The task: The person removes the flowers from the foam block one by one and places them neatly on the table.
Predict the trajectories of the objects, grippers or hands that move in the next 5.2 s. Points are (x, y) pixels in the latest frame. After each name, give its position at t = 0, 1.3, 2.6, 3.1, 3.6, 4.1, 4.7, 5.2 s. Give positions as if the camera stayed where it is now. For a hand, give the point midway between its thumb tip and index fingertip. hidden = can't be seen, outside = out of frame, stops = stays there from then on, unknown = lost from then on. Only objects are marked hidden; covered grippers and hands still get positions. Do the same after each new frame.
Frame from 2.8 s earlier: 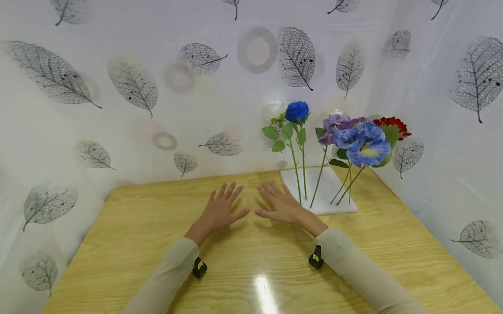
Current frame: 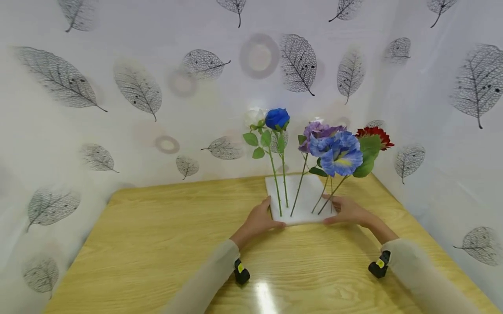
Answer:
white foam block: (301, 199) (223, 208) (206, 210) stops
red flower: (355, 167) (265, 176) (246, 176) (245, 176) (240, 176) (233, 177) (230, 177) (229, 176)
blue iris flower: (329, 174) (232, 180) (211, 181) stops
purple iris flower: (329, 161) (242, 169) (224, 170) stops
left hand: (277, 210) (195, 220) unknown
right hand: (323, 208) (246, 218) (233, 203) (235, 196) (230, 197) (223, 200) stops

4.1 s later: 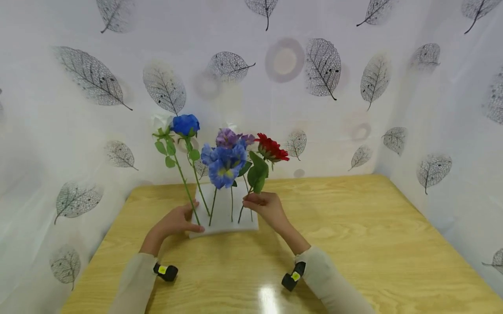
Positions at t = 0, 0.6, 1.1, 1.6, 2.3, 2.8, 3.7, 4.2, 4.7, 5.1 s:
red flower: (255, 180) (253, 179) (252, 178) (264, 168) (281, 174) (283, 192) (276, 208) (275, 211) stops
right hand: (242, 201) (242, 202) (242, 200) (252, 190) (273, 193) (281, 208) (277, 222) (275, 223) stops

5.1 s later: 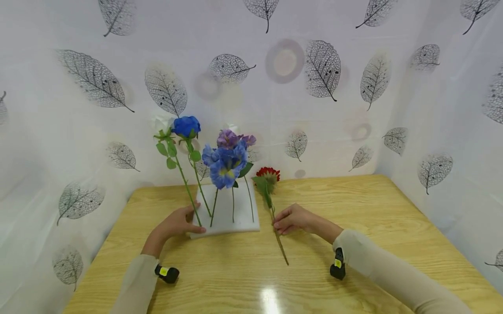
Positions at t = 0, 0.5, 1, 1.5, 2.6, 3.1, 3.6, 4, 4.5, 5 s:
blue iris flower: (231, 182) (231, 182) (231, 182) (231, 182) (231, 182) (231, 182) (229, 182) (227, 181) (242, 182) (243, 182)
right hand: (274, 226) (273, 227) (274, 226) (276, 213) (234, 211) stops

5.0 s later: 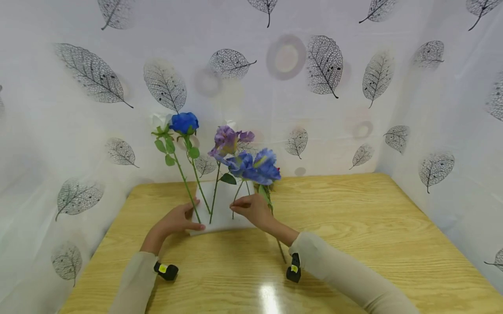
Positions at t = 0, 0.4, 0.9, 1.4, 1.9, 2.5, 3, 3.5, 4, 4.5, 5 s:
blue iris flower: (243, 180) (232, 175) (232, 173) (238, 183) (236, 174) (251, 170) (271, 166) (288, 170) (296, 178) (306, 187) (303, 200)
right hand: (230, 208) (228, 208) (228, 206) (230, 205) (231, 208) (249, 205) (269, 199) (287, 198) (297, 204) (306, 209) (303, 216)

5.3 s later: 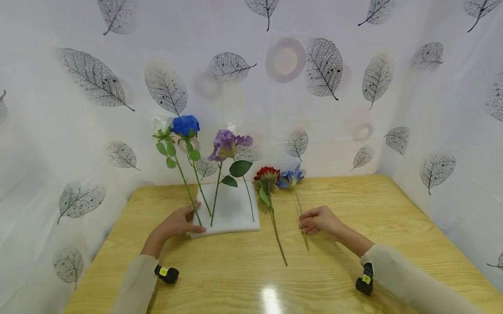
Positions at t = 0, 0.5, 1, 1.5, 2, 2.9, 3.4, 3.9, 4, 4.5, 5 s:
right hand: (300, 220) (296, 224) (292, 225) (295, 225) (296, 224) (293, 208) (274, 197) (261, 195) (259, 195) (256, 196) (253, 201)

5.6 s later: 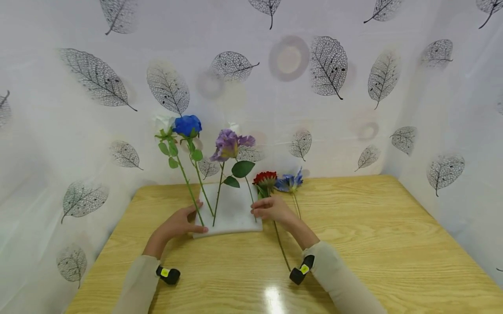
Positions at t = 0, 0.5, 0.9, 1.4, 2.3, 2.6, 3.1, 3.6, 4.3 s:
purple iris flower: (244, 172) (245, 172) (245, 172) (244, 172) (247, 168) (248, 166) (250, 162) (257, 158) (273, 152)
right hand: (253, 210) (252, 210) (252, 209) (252, 209) (253, 204) (254, 202) (257, 200) (259, 197) (270, 193)

